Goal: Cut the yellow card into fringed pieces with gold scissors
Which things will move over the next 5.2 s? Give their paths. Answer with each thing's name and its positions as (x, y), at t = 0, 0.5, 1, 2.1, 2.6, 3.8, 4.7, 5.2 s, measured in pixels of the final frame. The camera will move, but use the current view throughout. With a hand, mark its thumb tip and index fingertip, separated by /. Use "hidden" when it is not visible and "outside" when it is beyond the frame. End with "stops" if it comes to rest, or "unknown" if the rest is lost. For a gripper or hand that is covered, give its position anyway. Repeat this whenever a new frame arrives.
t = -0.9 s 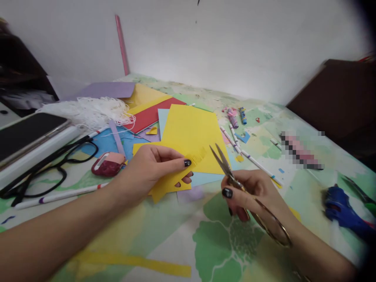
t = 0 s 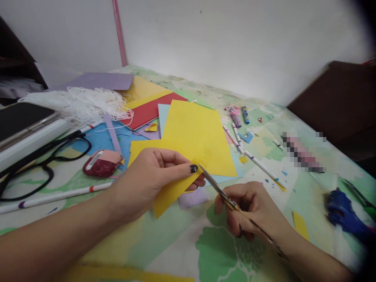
gold scissors: (233, 206) (231, 205) (231, 205) (231, 204) (232, 205) (235, 198) (235, 203) (233, 202)
fringed yellow card strip: (177, 186) (177, 188) (177, 187) (176, 187) (176, 186) (173, 183) (172, 194) (172, 194)
left hand: (199, 166)/(198, 173) (198, 166)/(197, 174) (199, 167)/(198, 175) (198, 166)/(198, 174) (198, 165)/(199, 174) (196, 161)/(194, 159) (199, 169)/(201, 175) (199, 168)/(202, 174)
right hand: (217, 224)/(220, 226) (217, 223)/(216, 223) (214, 220)/(216, 225) (209, 219)/(213, 223) (215, 218)/(218, 226) (221, 208)/(221, 214) (218, 220)/(221, 222) (217, 216)/(218, 220)

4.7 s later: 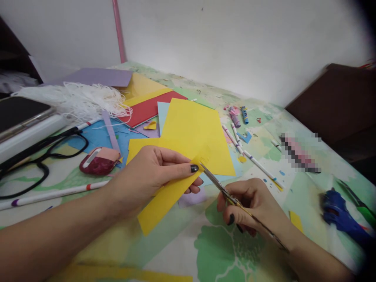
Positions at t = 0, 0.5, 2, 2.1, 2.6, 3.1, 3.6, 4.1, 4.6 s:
right hand: (218, 219)/(220, 221) (217, 215)/(216, 219) (211, 218)/(218, 219) (211, 217)/(218, 219) (219, 214)/(217, 219) (211, 218)/(215, 219) (211, 219)/(216, 219) (217, 216)/(216, 220) (210, 220)/(215, 222)

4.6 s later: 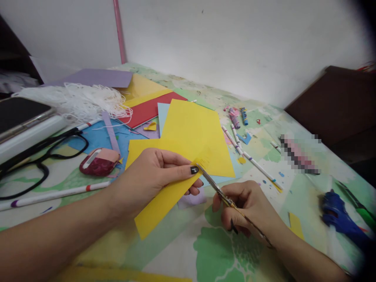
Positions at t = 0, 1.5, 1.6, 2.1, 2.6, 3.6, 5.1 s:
fringed yellow card strip: (170, 194) (171, 193) (171, 193) (177, 186) stops
right hand: (209, 222)/(214, 224) (210, 219)/(214, 221) (210, 218)/(213, 220) (218, 214)/(218, 218) (212, 214)/(216, 220) stops

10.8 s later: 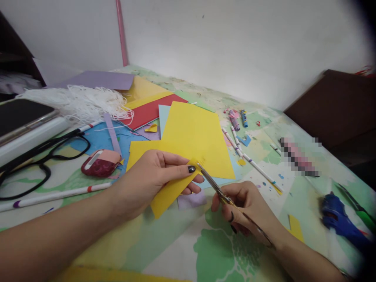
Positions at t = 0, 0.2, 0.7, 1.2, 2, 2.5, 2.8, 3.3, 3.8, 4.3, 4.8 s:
right hand: (215, 213)/(215, 216) (215, 213)/(215, 216) (209, 218)/(212, 219) (208, 217)/(213, 220) (208, 216)/(211, 219) (208, 216)/(210, 219) (208, 215)/(212, 218) (217, 213)/(214, 216) (214, 213)/(213, 216) (210, 215)/(213, 219) (213, 214)/(215, 217)

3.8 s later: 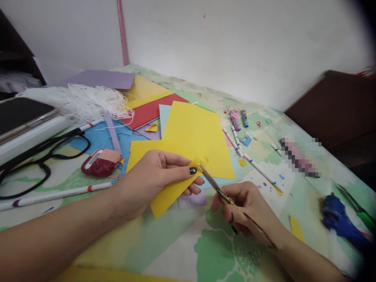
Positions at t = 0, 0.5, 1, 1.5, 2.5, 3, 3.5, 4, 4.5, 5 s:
gold scissors: (230, 203) (229, 202) (231, 204) (230, 204) (231, 204) (229, 204) (231, 204) (229, 204) (238, 196) (250, 172)
fringed yellow card strip: (176, 189) (176, 189) (176, 188) (176, 189) (175, 189) (175, 189) (176, 189) (176, 189) (175, 180) (193, 179)
left hand: (198, 170)/(200, 173) (198, 169)/(200, 173) (198, 169)/(201, 173) (198, 167)/(201, 173) (200, 169)/(202, 173) (199, 168)/(202, 174) (199, 169)/(203, 173) (198, 170)/(202, 175) (194, 161)/(194, 162) (194, 185)/(199, 181)
right hand: (215, 213)/(214, 217) (211, 216)/(214, 219) (214, 215)/(216, 218) (212, 215)/(215, 220) (216, 215)/(217, 222) (209, 217)/(213, 221) (218, 215)/(218, 222) (210, 216)/(213, 220) (228, 202)/(222, 210) (234, 168)/(230, 175)

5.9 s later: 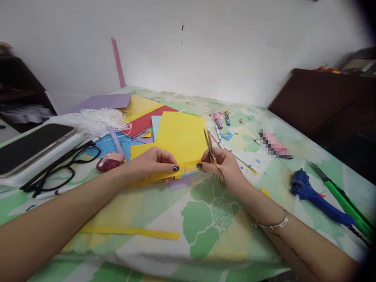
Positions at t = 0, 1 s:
gold scissors: (213, 159) (203, 181)
fringed yellow card strip: (170, 175) (168, 161)
left hand: (179, 169)/(179, 171) (177, 151)/(173, 156)
right hand: (200, 166)/(204, 161) (191, 187)/(199, 198)

